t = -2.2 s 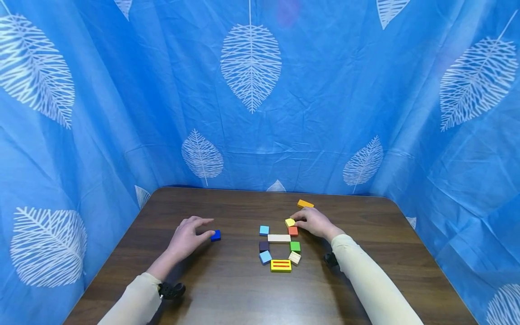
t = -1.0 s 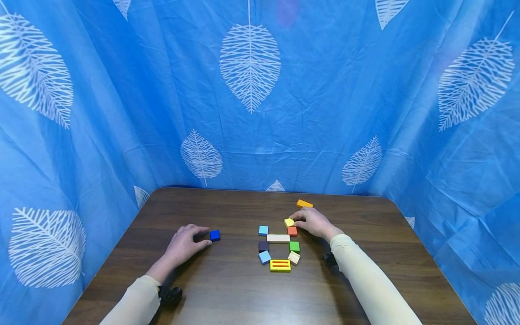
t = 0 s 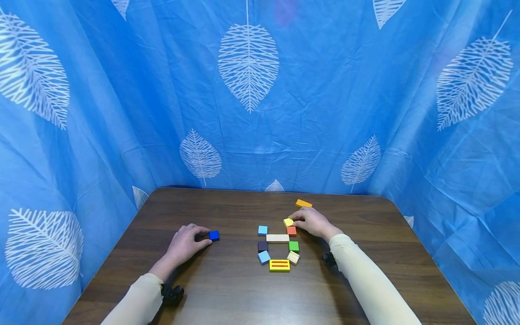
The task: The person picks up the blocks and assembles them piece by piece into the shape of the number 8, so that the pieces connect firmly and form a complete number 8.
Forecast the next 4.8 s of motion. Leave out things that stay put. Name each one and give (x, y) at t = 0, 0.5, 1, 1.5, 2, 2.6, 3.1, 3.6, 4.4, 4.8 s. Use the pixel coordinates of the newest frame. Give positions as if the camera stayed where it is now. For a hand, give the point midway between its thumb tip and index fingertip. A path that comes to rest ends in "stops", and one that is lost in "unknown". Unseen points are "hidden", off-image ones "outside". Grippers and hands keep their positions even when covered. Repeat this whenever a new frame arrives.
dark blue square block: (214, 236) (213, 236) (232, 219) (252, 212) (257, 215) (258, 220) (260, 220) (260, 219) (264, 220) (265, 219)
left hand: (211, 238) (211, 237) (231, 220) (251, 213) (256, 216) (257, 220) (258, 221) (259, 221) (263, 220) (263, 218)

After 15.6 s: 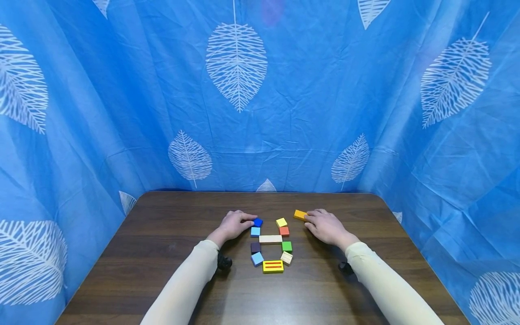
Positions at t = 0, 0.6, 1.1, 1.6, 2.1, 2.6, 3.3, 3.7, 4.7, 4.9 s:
orange rectangular block: (301, 216) (305, 221) (306, 221) (306, 221) (306, 222) (306, 221) (305, 220) (299, 215) (276, 210) (273, 211)
right hand: (307, 222) (311, 228) (313, 223) (315, 225) (315, 225) (315, 225) (315, 224) (308, 218) (284, 212) (281, 213)

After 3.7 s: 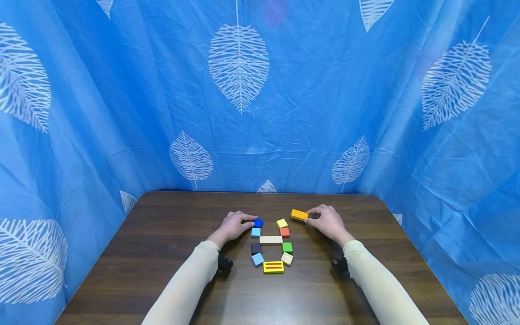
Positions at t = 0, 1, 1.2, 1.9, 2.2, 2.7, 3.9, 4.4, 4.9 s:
orange rectangular block: (300, 216) (277, 211) (274, 211) (269, 214) stops
right hand: (308, 219) (285, 213) (282, 214) (276, 215) stops

